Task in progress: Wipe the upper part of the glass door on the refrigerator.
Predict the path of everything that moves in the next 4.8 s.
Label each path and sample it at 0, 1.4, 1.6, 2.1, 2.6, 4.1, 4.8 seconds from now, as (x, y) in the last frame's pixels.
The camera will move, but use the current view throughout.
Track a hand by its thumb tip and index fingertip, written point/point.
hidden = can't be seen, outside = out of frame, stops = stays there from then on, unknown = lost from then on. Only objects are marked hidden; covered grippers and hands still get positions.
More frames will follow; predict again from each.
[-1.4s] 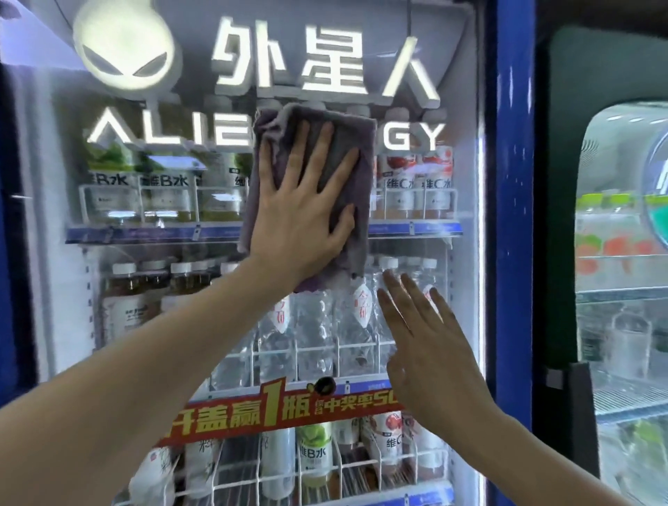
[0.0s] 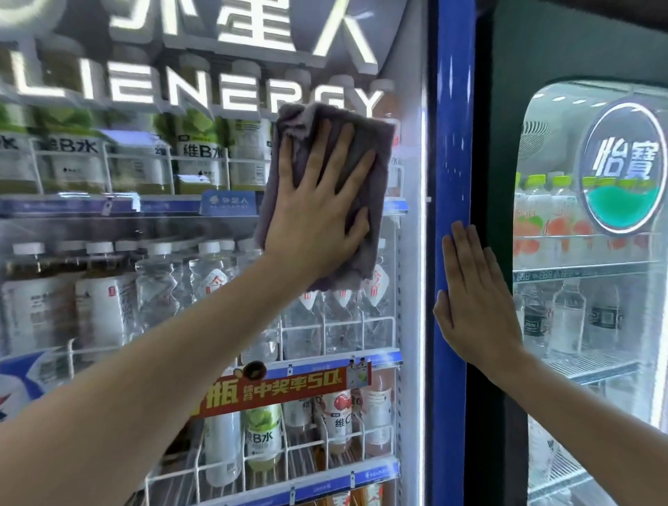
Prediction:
purple cleaning cloth: (327, 195) (388, 173) (395, 247) (398, 277) (394, 270) (318, 325) (268, 346)
left hand: (364, 206)/(363, 147) (426, 181)/(423, 129) (426, 253)/(426, 203) (400, 306)/(394, 258) (298, 372)/(293, 308) (198, 423)/(197, 345) (85, 456)/(95, 363)
right hand: (446, 288)/(454, 236) (452, 289)/(454, 240) (453, 291)/(455, 240) (456, 280)/(454, 241) (361, 262)/(375, 216) (271, 326)/(280, 268) (223, 348)/(230, 291)

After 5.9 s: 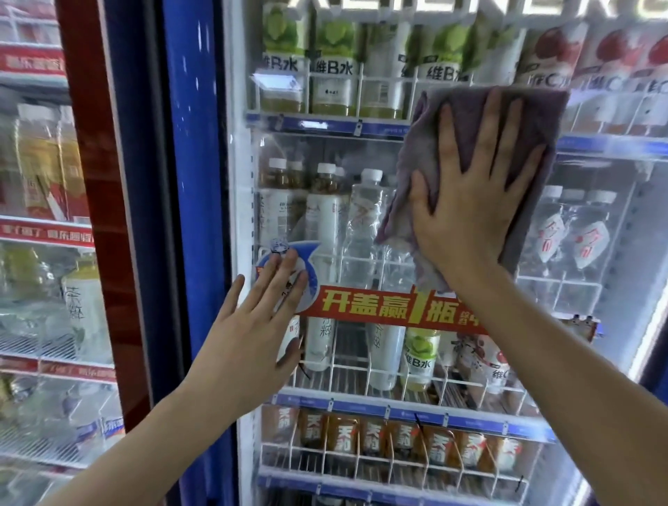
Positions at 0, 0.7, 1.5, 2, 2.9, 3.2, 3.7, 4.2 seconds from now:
purple cleaning cloth: (475, 183) (409, 184) (349, 172) (293, 135) (270, 230) (263, 234) (275, 233) (274, 350)
left hand: (294, 335)/(295, 271) (284, 339)/(294, 270) (203, 298)/(211, 241) (198, 296)/(192, 235) (193, 289)/(183, 223) (231, 255)/(243, 199) (320, 237)/(305, 179) (315, 355)/(301, 307)
right hand: (419, 168)/(452, 109) (358, 175)/(382, 116) (302, 164)/(318, 103) (250, 127)/(253, 60) (239, 226)/(244, 172) (300, 242)/(292, 191) (380, 358)/(382, 309) (408, 377)/(416, 323)

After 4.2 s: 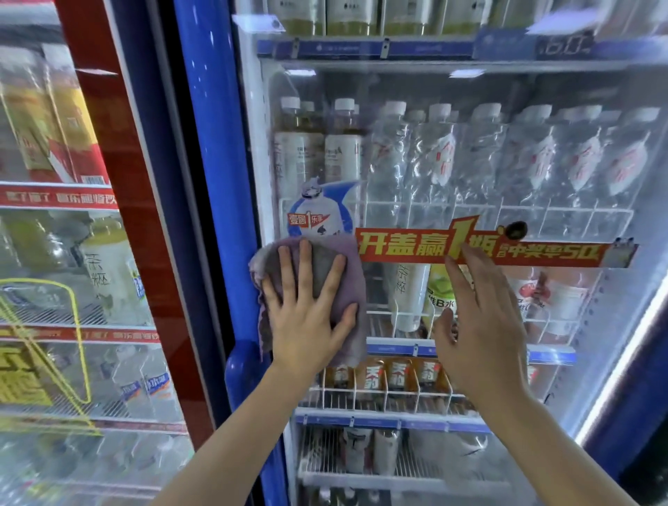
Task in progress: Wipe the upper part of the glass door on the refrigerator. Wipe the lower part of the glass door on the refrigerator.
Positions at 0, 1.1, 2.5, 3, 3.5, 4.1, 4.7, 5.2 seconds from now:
purple cleaning cloth: (310, 297) (365, 288) (509, 202) (518, 281) (608, 201) (627, 266) (632, 302) (626, 323)
left hand: (350, 300)/(334, 253) (405, 291)/(397, 243) (557, 206)/(565, 142) (549, 281)/(558, 232) (655, 201)/outside outside outside (601, 328)/(608, 285)
right hand: (447, 312)/(454, 259) (517, 304)/(528, 257) (574, 320)/(581, 268) (645, 323)/(650, 267) outside outside outside (653, 336)/(656, 289)

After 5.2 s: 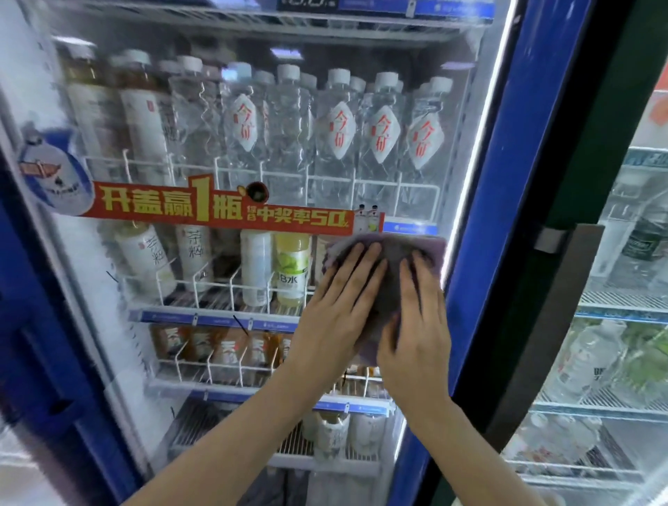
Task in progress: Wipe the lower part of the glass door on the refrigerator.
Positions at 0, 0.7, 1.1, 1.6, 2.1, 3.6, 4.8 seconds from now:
purple cleaning cloth: (382, 295) (404, 249) (363, 321) (327, 336) (297, 272) (233, 270) (159, 267)
left hand: (368, 300)/(373, 256) (248, 332)/(236, 276) (235, 325)/(232, 274) (237, 332)/(234, 276) (175, 332)/(176, 277) (102, 319)/(109, 267) (23, 296)/(12, 246)
right hand: (402, 309)/(409, 262) (365, 246)/(393, 197) (332, 322)/(340, 280) (301, 335)/(307, 294) (270, 265)/(285, 219) (213, 272)/(210, 224) (142, 267)/(141, 220)

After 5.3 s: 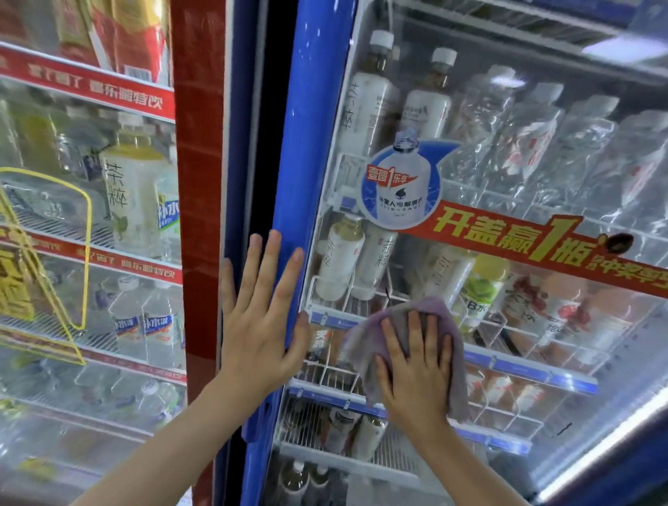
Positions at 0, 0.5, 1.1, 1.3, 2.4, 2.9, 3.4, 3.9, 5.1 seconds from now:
purple cleaning cloth: (407, 357) (376, 313) (357, 233) (352, 251) (351, 286) (331, 363) (385, 327) (411, 311) (461, 376)
left hand: (299, 301)/(290, 242) (291, 299)/(278, 241) (285, 300)/(268, 241) (282, 299)/(263, 239) (379, 284)/(375, 236) (362, 366)/(359, 332) (413, 340)/(430, 300) (440, 324)/(459, 278) (479, 389)/(514, 359)
right hand: (382, 344)/(392, 311) (351, 310)/(364, 265) (316, 227)/(342, 171) (322, 242)/(347, 191) (458, 366)/(474, 310) (468, 396)/(490, 325) (465, 401)/(488, 325) (526, 406)/(540, 345) (573, 414)/(590, 355)

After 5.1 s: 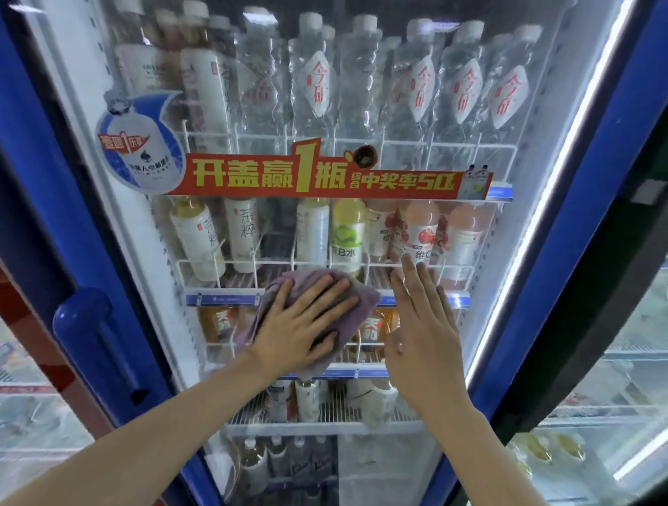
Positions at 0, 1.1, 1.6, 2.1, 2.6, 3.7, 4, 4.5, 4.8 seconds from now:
purple cleaning cloth: (308, 318) (390, 251) (397, 323) (441, 273) (485, 247) (491, 301) (484, 293) (450, 348) (453, 315)
left hand: (333, 326)/(350, 290) (422, 250)/(428, 201) (418, 324)/(434, 289) (468, 272)/(478, 228) (515, 240)/(527, 195) (432, 299)/(454, 259) (398, 327)/(395, 286) (369, 337)/(359, 295) (362, 341)/(356, 296)
right hand: (397, 326)/(399, 268) (463, 333)/(468, 268) (500, 324)/(494, 266) (543, 333)/(559, 267) (547, 338)/(555, 269) (486, 313)/(491, 267) (448, 292)/(479, 245) (418, 347)/(421, 312) (420, 313)/(421, 278)

